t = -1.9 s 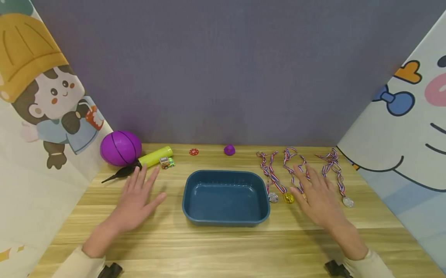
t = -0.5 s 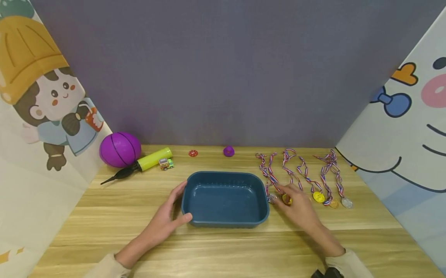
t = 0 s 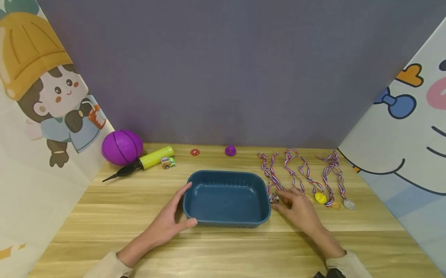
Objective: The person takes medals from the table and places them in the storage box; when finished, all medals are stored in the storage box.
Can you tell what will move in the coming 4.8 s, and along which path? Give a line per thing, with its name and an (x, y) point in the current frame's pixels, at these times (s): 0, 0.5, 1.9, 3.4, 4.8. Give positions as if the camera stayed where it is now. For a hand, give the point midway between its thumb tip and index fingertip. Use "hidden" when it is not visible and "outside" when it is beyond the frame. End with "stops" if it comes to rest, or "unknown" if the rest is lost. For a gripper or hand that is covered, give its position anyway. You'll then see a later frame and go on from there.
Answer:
silver medal with striped ribbon: (274, 198) (275, 200) (285, 167) (309, 131) (227, 186)
right hand: (277, 200) (275, 202) (288, 168) (313, 133) (227, 187)

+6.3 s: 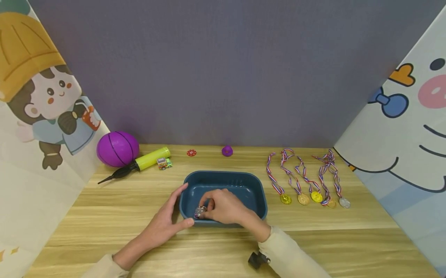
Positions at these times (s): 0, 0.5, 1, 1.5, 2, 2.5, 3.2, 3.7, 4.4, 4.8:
right hand: (201, 214) (201, 211) (209, 203) (223, 196) (245, 194) (267, 194) (288, 198) stops

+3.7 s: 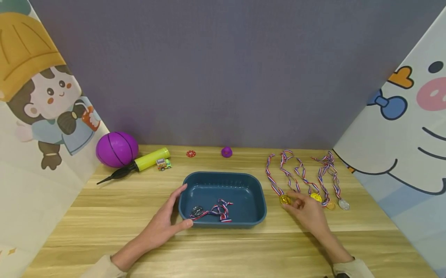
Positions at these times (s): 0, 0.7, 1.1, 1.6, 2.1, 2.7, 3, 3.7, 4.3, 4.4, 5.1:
gold medal with striped ribbon: (285, 200) (284, 200) (284, 198) (287, 192) (286, 184) (278, 173) (281, 165) (291, 153) (283, 159) (281, 160) (258, 172)
right hand: (288, 202) (287, 203) (287, 200) (290, 195) (289, 186) (280, 174) (284, 167) (295, 155) (288, 161) (285, 163) (261, 176)

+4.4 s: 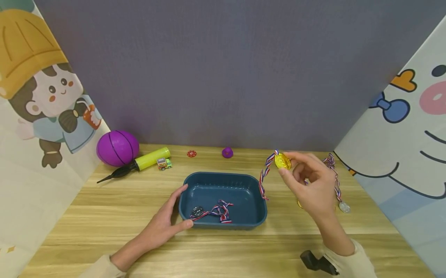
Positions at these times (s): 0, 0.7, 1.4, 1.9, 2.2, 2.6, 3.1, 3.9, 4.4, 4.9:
gold medal with striped ribbon: (282, 161) (260, 174) (234, 194) (220, 204) (214, 207) (214, 211) (210, 218) stops
right hand: (287, 164) (262, 177) (234, 197) (219, 208) (214, 211) (215, 215) (216, 212) (243, 194) (263, 190) (279, 193)

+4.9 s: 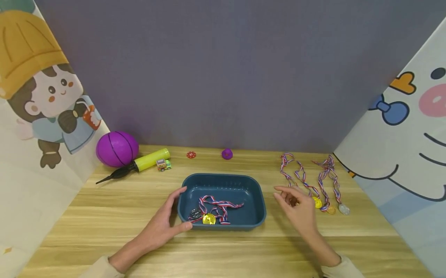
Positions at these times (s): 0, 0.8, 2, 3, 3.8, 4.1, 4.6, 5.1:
bronze medal with striped ribbon: (302, 204) (302, 204) (302, 205) (299, 204) (308, 188) (308, 182) (301, 171) (294, 165)
right hand: (278, 195) (296, 201) (306, 208) (303, 207) (313, 192) (314, 185) (307, 174) (300, 168)

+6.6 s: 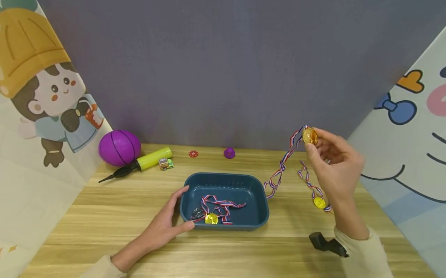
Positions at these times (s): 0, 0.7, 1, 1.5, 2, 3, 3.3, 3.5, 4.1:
bronze medal with striped ribbon: (310, 137) (303, 135) (278, 155) (260, 179) (244, 199) (226, 212) (227, 215) stops
right hand: (315, 139) (308, 136) (283, 157) (262, 184) (246, 204) (227, 215) (230, 215) (233, 212) (254, 203)

